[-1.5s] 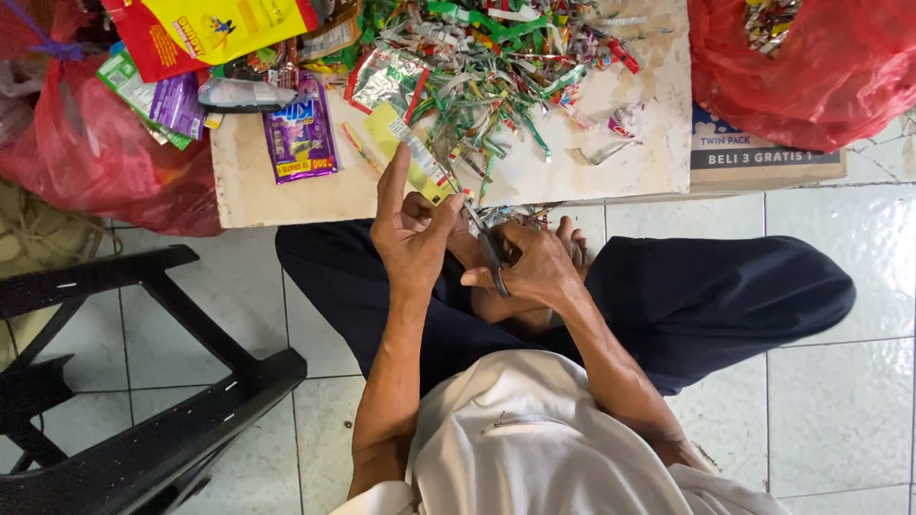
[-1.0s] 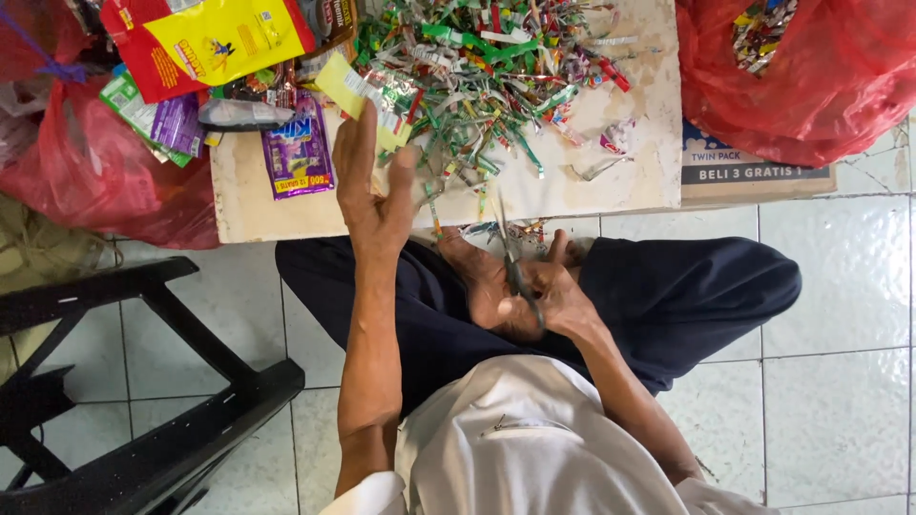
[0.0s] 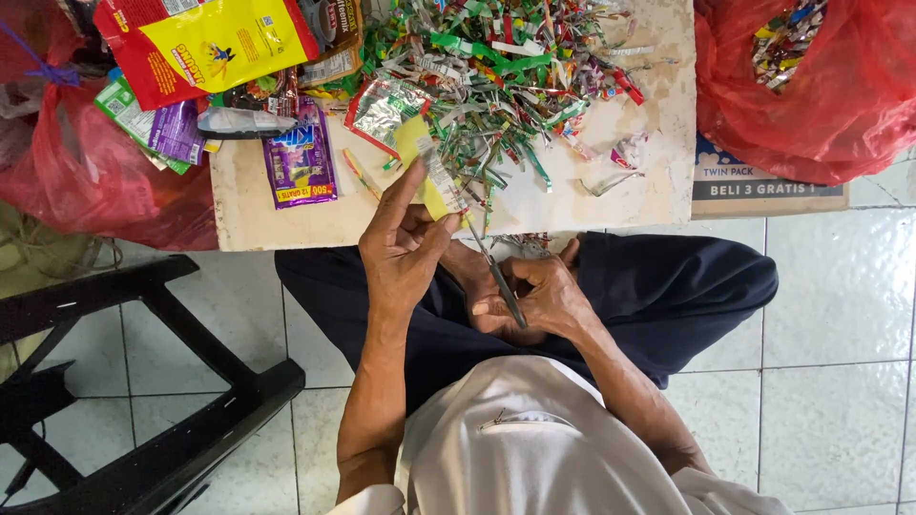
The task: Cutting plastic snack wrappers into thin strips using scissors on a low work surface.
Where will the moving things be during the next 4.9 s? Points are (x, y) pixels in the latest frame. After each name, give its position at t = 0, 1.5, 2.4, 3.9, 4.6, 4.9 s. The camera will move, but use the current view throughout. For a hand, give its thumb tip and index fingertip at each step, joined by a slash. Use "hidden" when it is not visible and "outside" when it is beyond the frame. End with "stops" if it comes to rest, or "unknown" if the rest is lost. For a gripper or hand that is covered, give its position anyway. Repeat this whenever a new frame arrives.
black-handled scissors: (494, 267) (486, 262) (484, 243) (478, 269) stops
pale yellow wrapper: (431, 172) (451, 203) (455, 206) (414, 172) (434, 184) (441, 187)
left hand: (450, 220)/(417, 168) (465, 252)/(440, 201) (463, 252)/(443, 202) (443, 224)/(402, 167) (453, 233)/(422, 172) (462, 237)/(432, 174)
right hand: (494, 301)/(499, 288) (481, 302)/(495, 298) (471, 279)/(496, 283) (469, 313)/(500, 301) (465, 309)/(481, 299) (460, 310)/(468, 296)

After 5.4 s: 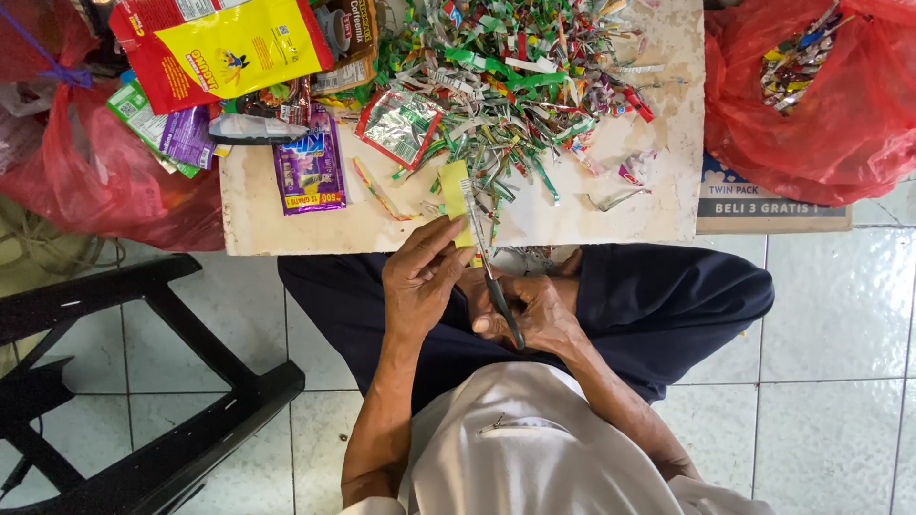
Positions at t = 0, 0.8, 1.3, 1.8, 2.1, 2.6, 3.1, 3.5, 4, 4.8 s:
black-handled scissors: (488, 278) (486, 268) (483, 262) (487, 252) (486, 242) (490, 225) (485, 284) (488, 284) stops
pale yellow wrapper: (461, 210) (462, 215) (457, 215) (465, 220) (465, 220) (469, 226) (431, 185) (438, 190) (440, 191) (454, 202)
left hand: (474, 255)/(462, 222) (470, 256)/(455, 215) (464, 254)/(452, 215) (469, 252)/(460, 212) (469, 257)/(458, 219) (469, 261)/(459, 226) (453, 234)/(423, 186) (456, 237)/(424, 189) (458, 242)/(425, 192) (456, 243)/(441, 207)
right hand: (466, 324)/(478, 315) (472, 310)/(475, 301) (471, 306)/(476, 297) (465, 291)/(478, 288) (471, 281)/(481, 284) (475, 263)/(484, 275) (461, 329)/(489, 313) (471, 322)/(496, 307) (473, 329)/(482, 313) (462, 325)/(469, 312)

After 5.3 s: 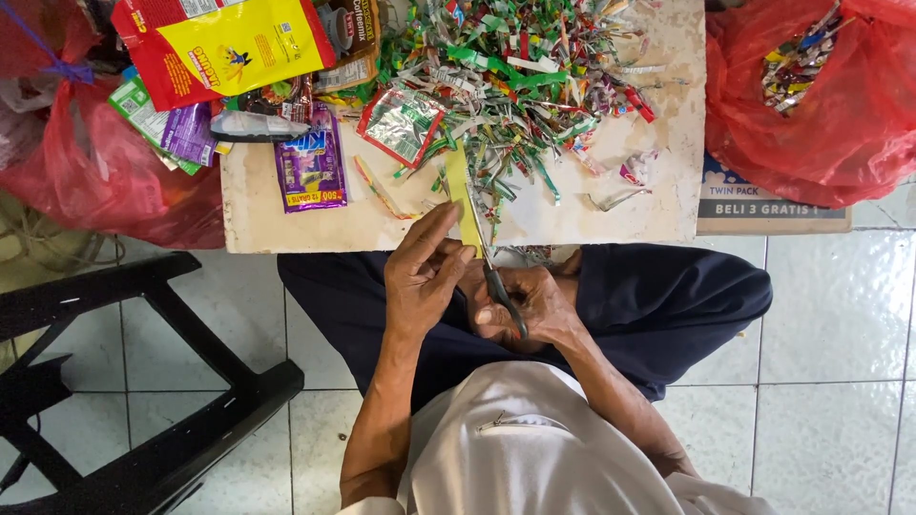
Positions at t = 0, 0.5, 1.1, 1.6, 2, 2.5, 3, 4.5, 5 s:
black-handled scissors: (487, 267) (486, 263) (487, 268) (486, 259) (485, 251) (487, 238) (503, 221) (482, 276) (483, 271)
pale yellow wrapper: (462, 203) (462, 209) (458, 221) (464, 229) (464, 229) (471, 227) (464, 213) (444, 201) (460, 209)
left hand: (466, 252)/(450, 209) (466, 248)/(451, 211) (452, 218)/(426, 193) (460, 221)/(441, 199) (461, 224)/(447, 203) (467, 227)/(454, 205) (457, 212)/(440, 191) (447, 227)/(414, 205) (465, 238)/(440, 218)
right hand: (468, 314)/(479, 305) (473, 304)/(479, 299) (470, 314)/(477, 302) (472, 303)/(490, 297) (479, 288)/(503, 291) (476, 278)/(489, 281) (476, 262)/(487, 253) (463, 323)/(473, 310) (467, 319)/(480, 311)

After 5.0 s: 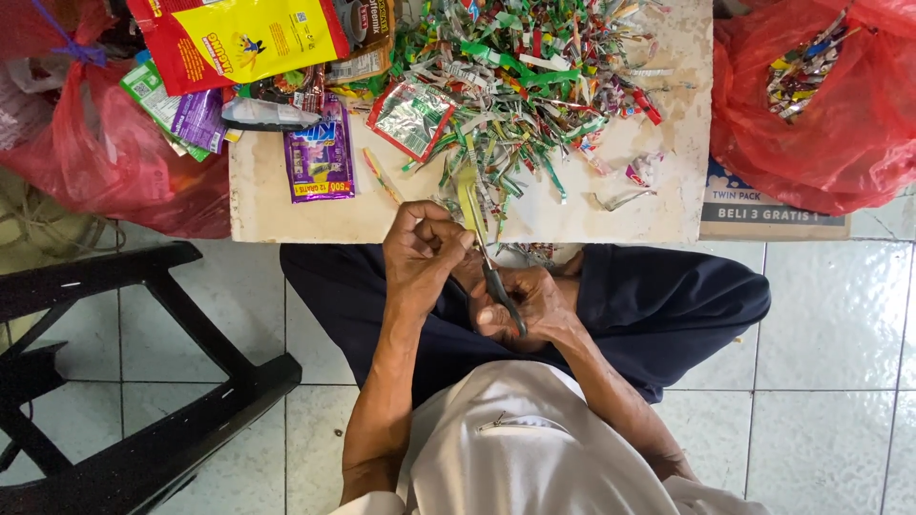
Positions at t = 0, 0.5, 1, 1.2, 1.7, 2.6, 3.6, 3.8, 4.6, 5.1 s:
black-handled scissors: (488, 267) (486, 273) (488, 264) (486, 262) (487, 262) (488, 260) (496, 234) (517, 219) (541, 171) (483, 243)
pale yellow wrapper: (468, 205) (456, 199) (468, 203) (463, 202) (464, 211) (470, 226) (476, 232) (459, 184) hidden hidden
left hand: (472, 234)/(447, 214) (453, 216)/(434, 198) (469, 225)/(450, 207) (469, 226)/(449, 208) (460, 213)/(442, 194) (453, 208)/(441, 191) (467, 208)/(452, 197) (448, 180)/(435, 170) (386, 128)/(390, 114) (332, 52)/(335, 58)
right hand: (471, 314)/(484, 308) (468, 312)/(476, 298) (471, 304)/(477, 295) (470, 300)/(476, 291) (470, 304)/(476, 293) (472, 301)/(481, 288) (479, 277)/(487, 282) (494, 266)/(493, 259) (526, 218)/(549, 210) (529, 276)/(519, 259)

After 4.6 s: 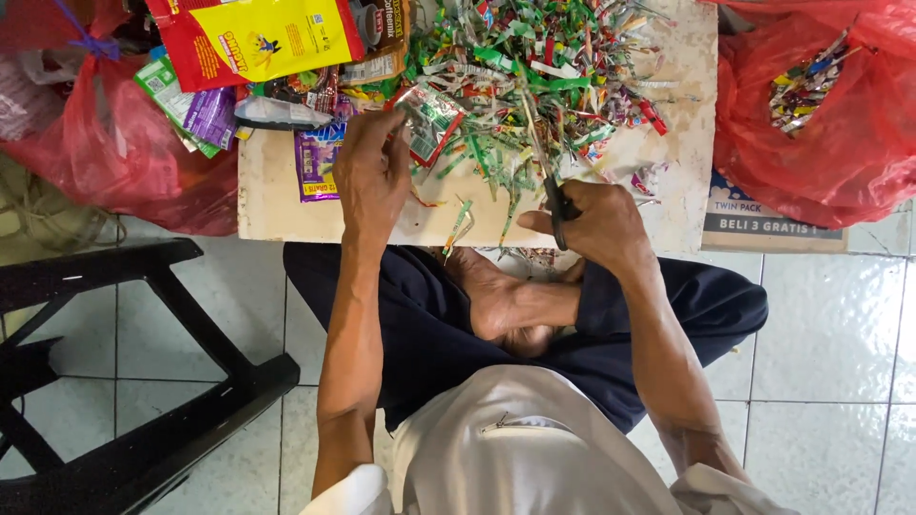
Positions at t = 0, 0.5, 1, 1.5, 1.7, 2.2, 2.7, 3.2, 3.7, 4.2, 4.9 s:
black-handled scissors: (548, 176) (488, 247) (544, 171) (497, 228) (512, 190) (480, 212) (477, 184) (451, 156) (492, 125) (473, 127) (478, 133)
red-edged silver sachet: (428, 123) (422, 121) (430, 126) (355, 80) (319, 112) (369, 148) stops
stack of wrappers with large red-and-yellow pouch: (255, 34) (249, 33) (242, 34) (242, 34) (242, 34) (216, 30) (194, 42) (218, 40) (212, 48) (250, 39) (229, 8)
left hand: (397, 129)/(402, 115) (346, 53)/(349, 58) (429, 136)/(392, 80) (325, 104)/(318, 87) (296, 112)/(280, 83) (348, 18)/(346, 15) (316, 21)/outside (316, 128)/(309, 118) (339, 24)/(332, 35) (338, 66)/(297, 27) (256, 24)/(273, 2)
right hand: (532, 222)/(555, 215) (534, 279)/(523, 263) (518, 217)/(535, 206) (523, 252)/(537, 253) (498, 234)/(549, 220) (512, 245)/(497, 204) (474, 230)/(508, 205) (457, 200)/(479, 179) (469, 172)/(513, 173) (452, 173)/(503, 172) (462, 178)/(484, 172)

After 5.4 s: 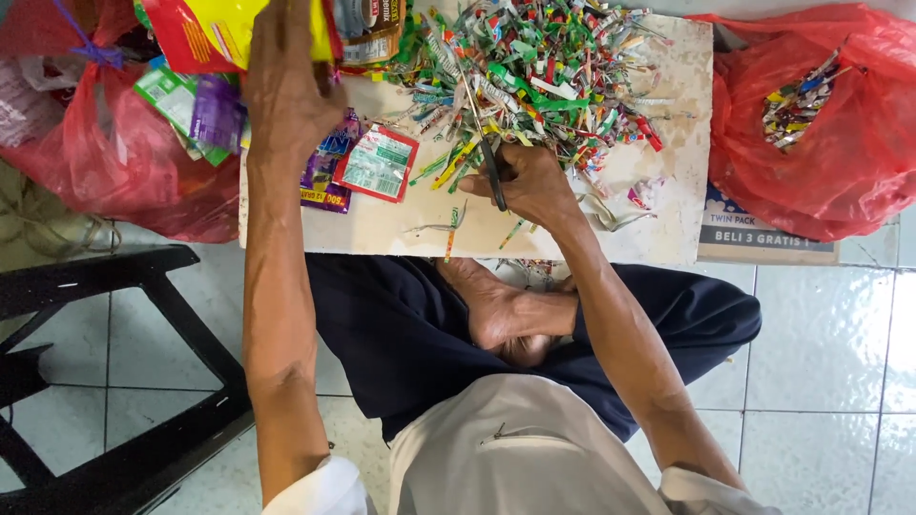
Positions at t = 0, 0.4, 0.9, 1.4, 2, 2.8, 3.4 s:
black-handled scissors: (484, 145) (485, 144) (485, 144) (488, 144) (482, 146) (457, 137) (491, 165)
red-edged silver sachet: (376, 163) (376, 163) (376, 163) (376, 163) (376, 163) (416, 176) (412, 162)
stack of wrappers with large red-and-yellow pouch: (240, 26) (232, 27) (245, 23) (242, 14) (296, 37) stops
left hand: (341, 83)/outside (284, 66)/(319, 3) (372, 65)/(351, 6) (290, 6)/outside (325, 109)/(316, 84) (401, 179)/(389, 172) (439, 185)/(411, 151)
right hand: (464, 186)/(485, 180) (466, 186)/(490, 183) (466, 187)/(483, 178) (469, 185)/(486, 178) (467, 194)/(489, 183) (429, 175)/(444, 155) (465, 221)/(472, 194)

